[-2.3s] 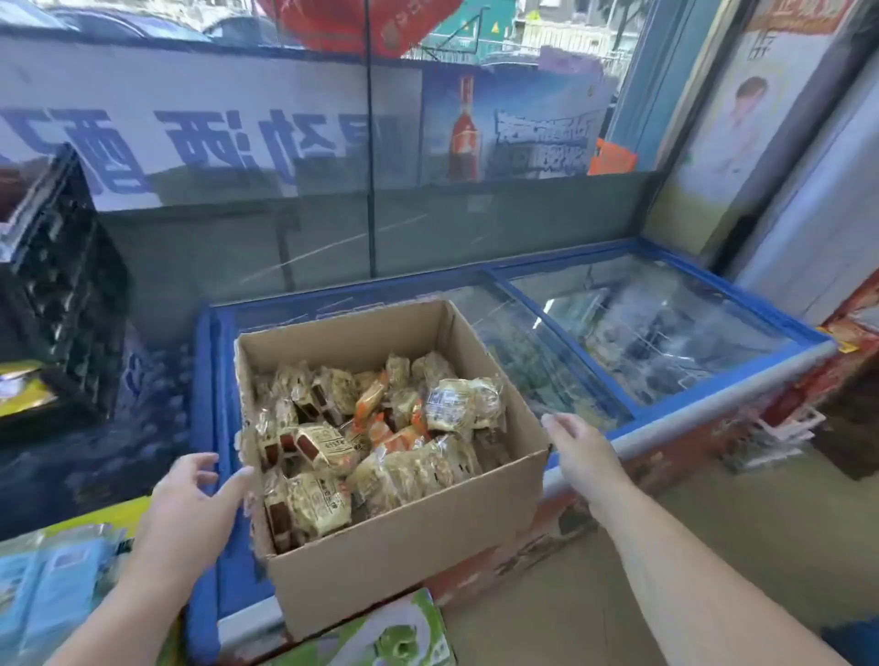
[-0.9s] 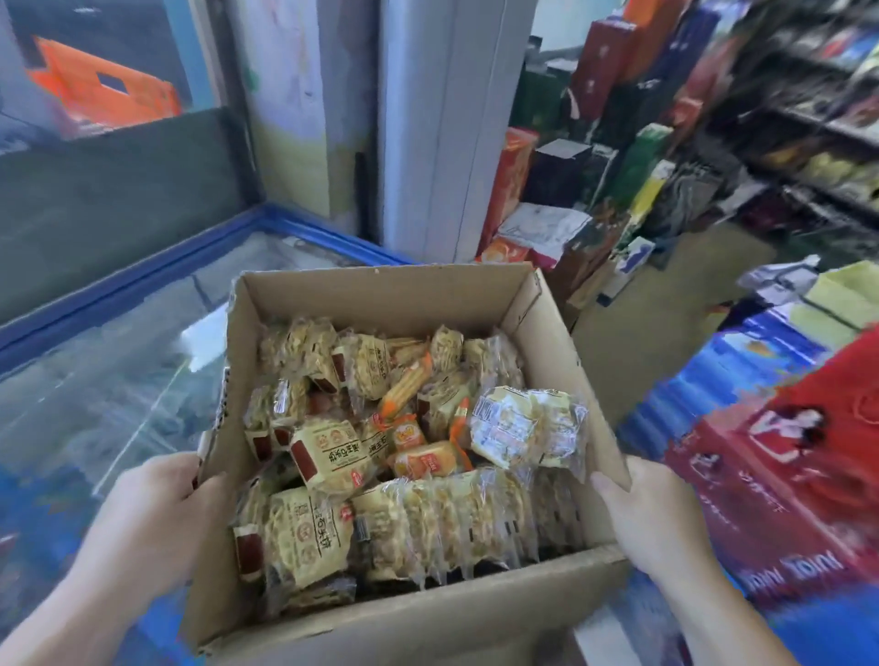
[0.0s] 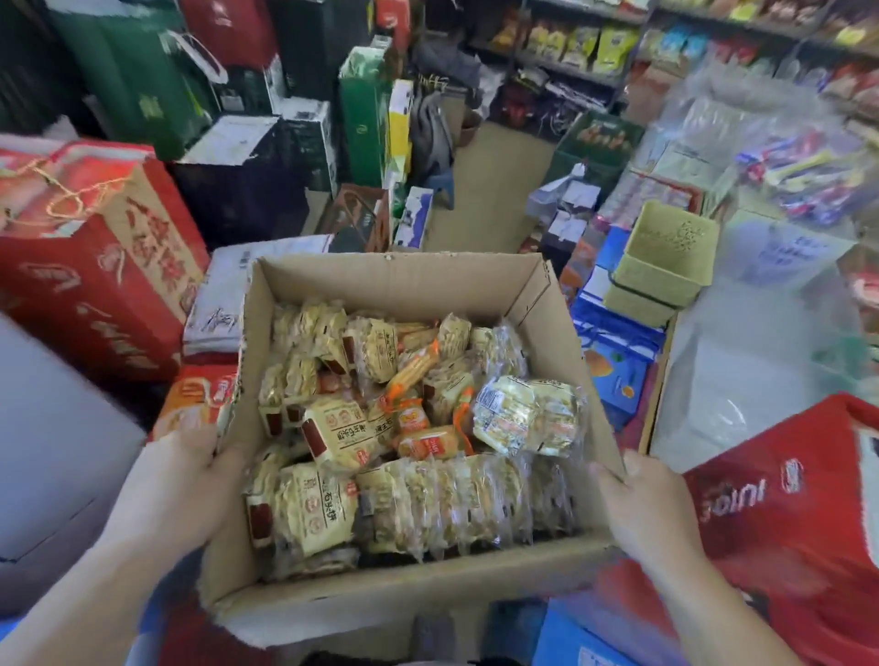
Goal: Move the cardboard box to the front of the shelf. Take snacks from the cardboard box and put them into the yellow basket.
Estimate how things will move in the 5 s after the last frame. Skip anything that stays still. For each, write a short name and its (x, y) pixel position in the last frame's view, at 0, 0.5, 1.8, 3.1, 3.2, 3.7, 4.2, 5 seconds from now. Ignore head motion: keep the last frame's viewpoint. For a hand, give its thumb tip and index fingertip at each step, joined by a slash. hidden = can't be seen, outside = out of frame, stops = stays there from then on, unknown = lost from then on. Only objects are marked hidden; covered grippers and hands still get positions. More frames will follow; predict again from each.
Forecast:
open cardboard box: (412, 442) (465, 254) (625, 163) (644, 185) (646, 179) (653, 173) stops
bunch of orange snack packets: (426, 435) (426, 435) (426, 435) (426, 435) (426, 435) (665, 152) (668, 98) (655, 99)
left hand: (231, 453)/(209, 482) (367, 225)/(362, 229) (606, 103)/(599, 92) (637, 176)/(667, 189) (635, 179)/(662, 193) (654, 156)/(664, 148) (664, 98)/(676, 98) (651, 97)/(659, 102)
right hand: (592, 464)/(611, 494) (579, 275)/(584, 281) (651, 173)/(647, 183) (624, 163)/(619, 172) (631, 157)/(634, 173) (683, 134)/(692, 143) (656, 175)/(657, 181) (654, 169)/(656, 172)

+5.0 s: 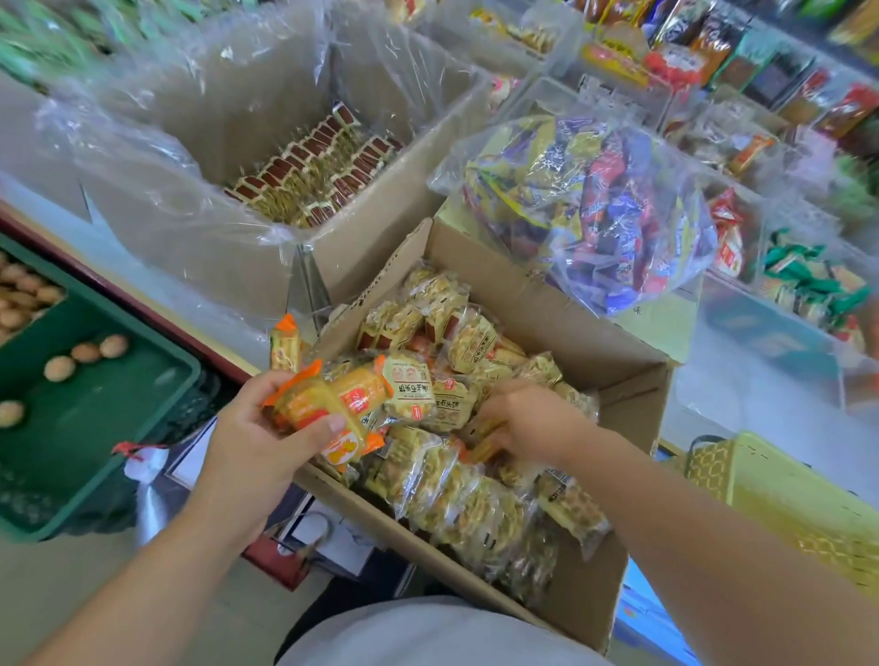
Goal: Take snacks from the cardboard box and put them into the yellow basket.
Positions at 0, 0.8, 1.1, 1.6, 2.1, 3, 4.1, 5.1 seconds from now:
bunch of orange snack packets: (327, 398) (339, 403) (341, 409) (346, 410) (494, 400) (771, 535) (740, 546) (740, 546)
orange snack packet: (483, 446) (446, 436) (438, 437) (439, 439) (658, 454) (744, 553) (769, 556) (769, 556)
left hand: (340, 426)/(317, 377) (361, 433)/(334, 397) (364, 429)/(333, 394) (372, 440)/(351, 405) (525, 436)/(485, 369) (806, 572)/(799, 531) (665, 467)/(649, 416) (456, 397)/(440, 347)
right hand: (491, 433)/(476, 418) (446, 429)/(469, 449) (447, 439)/(452, 428) (448, 448)/(449, 434) (663, 478)/(673, 445) (770, 564)/(751, 529) (752, 485)/(728, 463) (493, 453)/(510, 385)

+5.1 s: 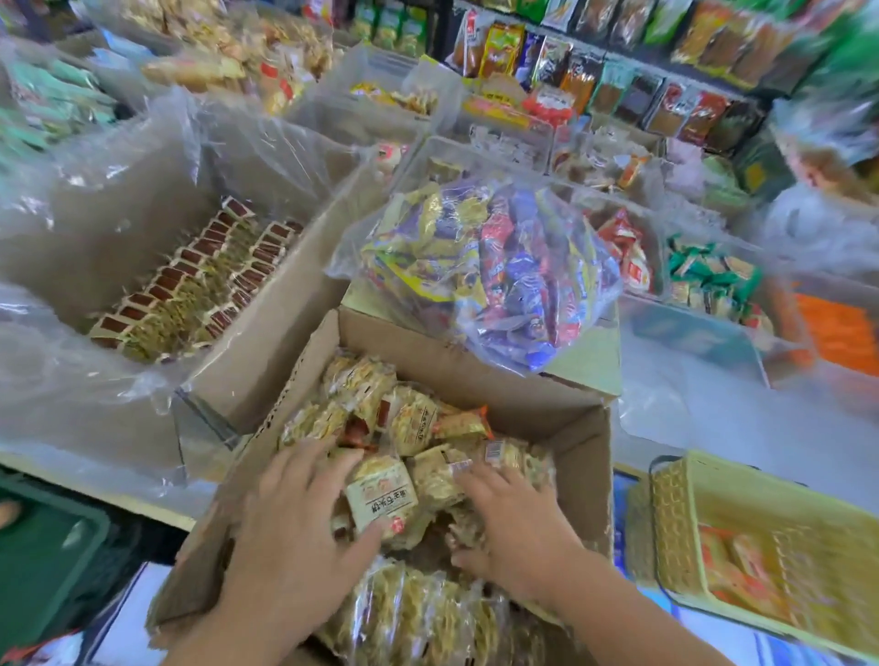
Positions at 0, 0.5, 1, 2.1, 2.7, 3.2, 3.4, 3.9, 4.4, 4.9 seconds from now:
pair of orange snack packets: (461, 423) (477, 432) (457, 466) (467, 435) (415, 425) (418, 394) (393, 359) (297, 399) (270, 476) (252, 497)
handful of orange snack packets: hidden hidden hidden hidden hidden hidden hidden hidden (533, 437) (376, 447)
left hand: (384, 521)/(364, 455) (470, 437)/(465, 418) (445, 465)/(454, 434) (448, 439)/(461, 427) (395, 432)/(408, 425) (412, 414)/(415, 371) (416, 388)/(400, 336) (348, 419)/(319, 377) (315, 498)/(292, 454) (303, 528)/(268, 473)
right hand: (450, 552)/(454, 465) (443, 585)/(437, 530) (459, 588)/(442, 592) (494, 455)/(516, 464) (468, 457)/(465, 449) (487, 408)/(454, 418) (450, 416)/(435, 429) (430, 432)/(420, 453) (526, 403)/(529, 429) (372, 442)/(382, 443)

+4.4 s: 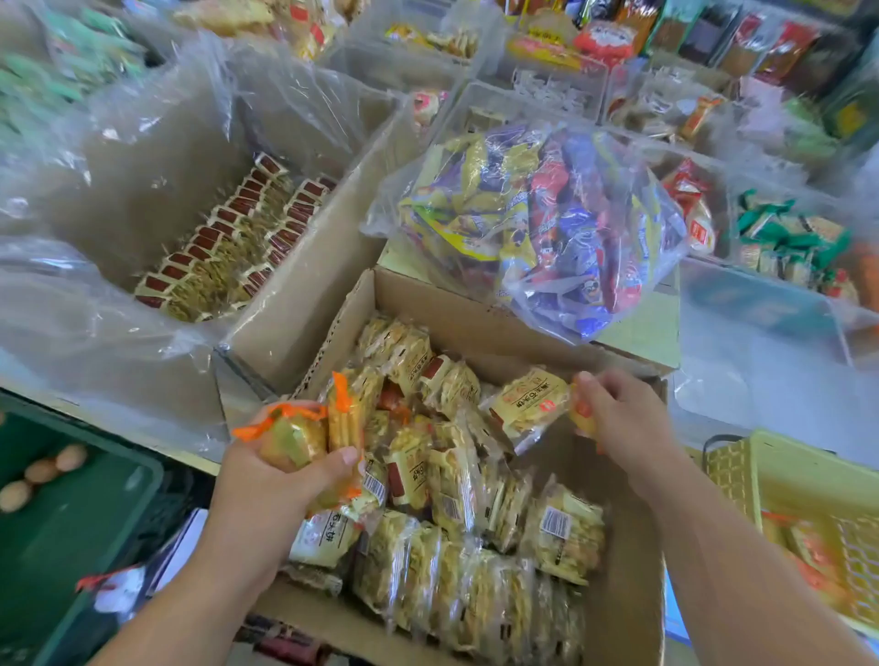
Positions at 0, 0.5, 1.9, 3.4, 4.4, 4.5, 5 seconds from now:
pair of orange snack packets: (310, 437) (299, 458) (391, 449) (648, 475) (799, 555) (781, 556) (781, 556)
handful of orange snack packets: (582, 409) (418, 413) (508, 449) outside (797, 565) (769, 536) (805, 563)
left hand: (355, 461)/(331, 416) (343, 491)/(308, 434) (435, 483)/(415, 431) (803, 535)/(725, 463) outside/(859, 521) outside/(830, 528) (407, 525)/(342, 481)
right hand: (576, 374)/(578, 401) (410, 407)/(419, 409) (507, 469)/(526, 457) outside (871, 540)/(874, 524) (840, 529)/(855, 517) (551, 535)/(535, 487)

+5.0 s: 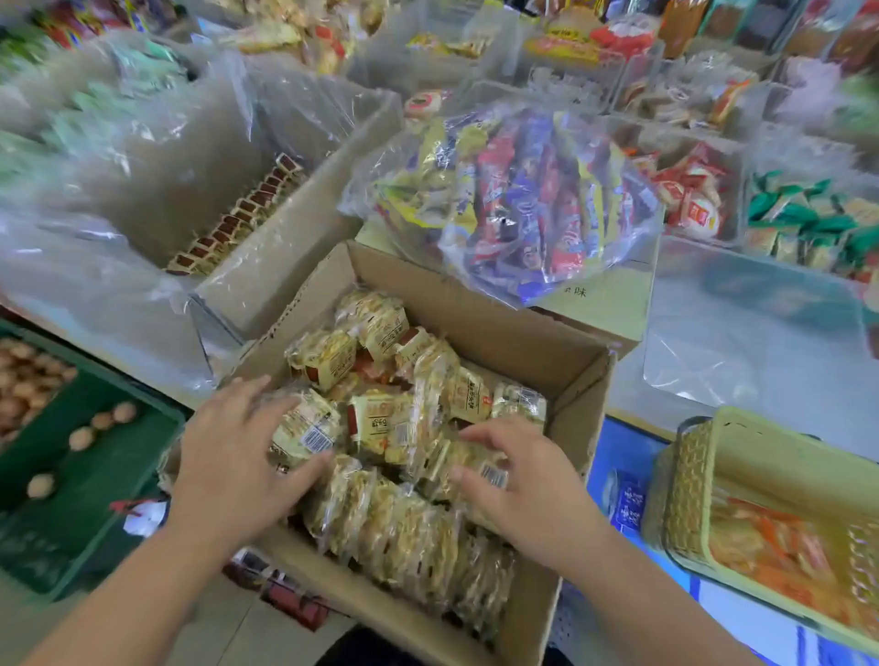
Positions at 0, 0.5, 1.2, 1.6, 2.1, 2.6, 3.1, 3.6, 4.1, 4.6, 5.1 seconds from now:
bunch of clear-wrapped cracker packs: (382, 525) (355, 505) (463, 418) (472, 369) (494, 384) stops
bunch of clear-wrapped cracker packs: (336, 501) (336, 501) (336, 501) (336, 501) (348, 509) (361, 505) (458, 430) (454, 422) (447, 440) stops
orange snack packet: hidden hidden hidden hidden hidden hidden (370, 495) (370, 495) (367, 508) (346, 513) (348, 486)
clear-wrapped cracker pack: (305, 426) (302, 427) (294, 422) (293, 420) (290, 421) (287, 423) (287, 423) (316, 429) (309, 428) (310, 435) (340, 417)
left hand: (334, 452)/(294, 417) (316, 459)/(316, 429) (294, 424)/(305, 420) (287, 427)/(299, 421) (272, 422)/(286, 419) (277, 425)/(285, 421) (285, 434)/(291, 420) (326, 471)/(322, 434) (309, 482)/(316, 428) (307, 487)/(318, 439) (332, 436)/(312, 390)
right hand: (449, 464)/(455, 430) (282, 467)/(377, 457) (406, 393)/(438, 397) (399, 386)/(425, 371) (304, 482)/(384, 455) (333, 503)/(388, 473) (439, 438)/(487, 404) (420, 402)/(433, 378) (382, 497)/(384, 496) (335, 513)/(348, 479) (331, 470)/(358, 475)

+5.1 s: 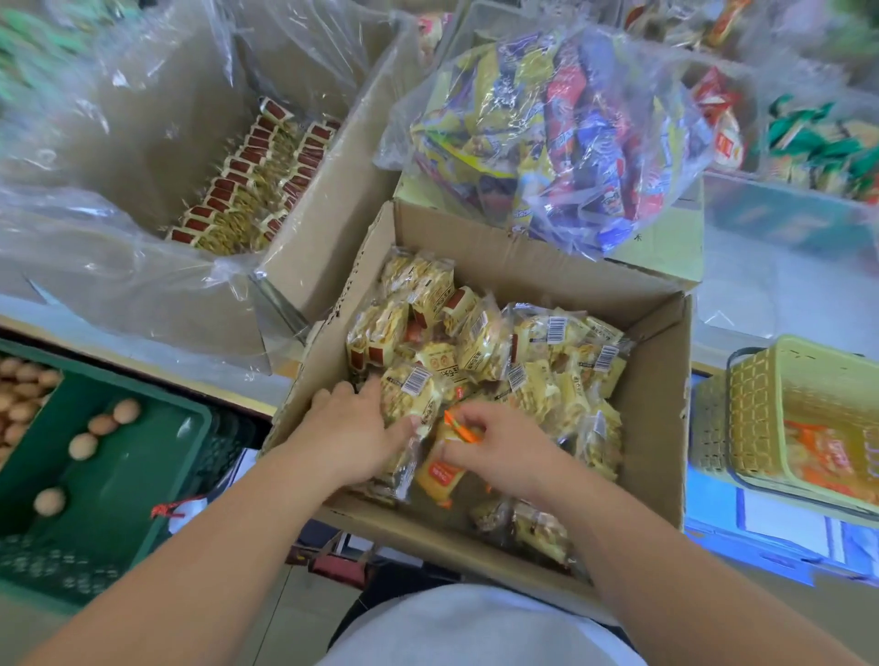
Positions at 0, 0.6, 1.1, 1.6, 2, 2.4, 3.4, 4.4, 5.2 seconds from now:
orange snack packet: (448, 460) (555, 407) (614, 382) (866, 416) (805, 407) (800, 402) (800, 402) hidden hidden
clear-wrapped cracker pack: (412, 391) (445, 405) (553, 463) hidden hidden hidden hidden hidden hidden
left hand: (416, 413)/(374, 367) (482, 441)/(411, 380) (604, 491)/(555, 433) (748, 472)/(688, 380) (744, 460)/(716, 367) (446, 386)/(412, 382) (402, 397)/(386, 406) (386, 466)/(365, 449) (385, 456)/(362, 450)
right hand: (434, 447)/(456, 448) (566, 394)/(568, 395) (643, 371)/(628, 367) outside (826, 402)/(836, 372) (598, 422)/(573, 397) (452, 415)/(414, 395) (393, 377)/(397, 361) (401, 415)/(378, 347)

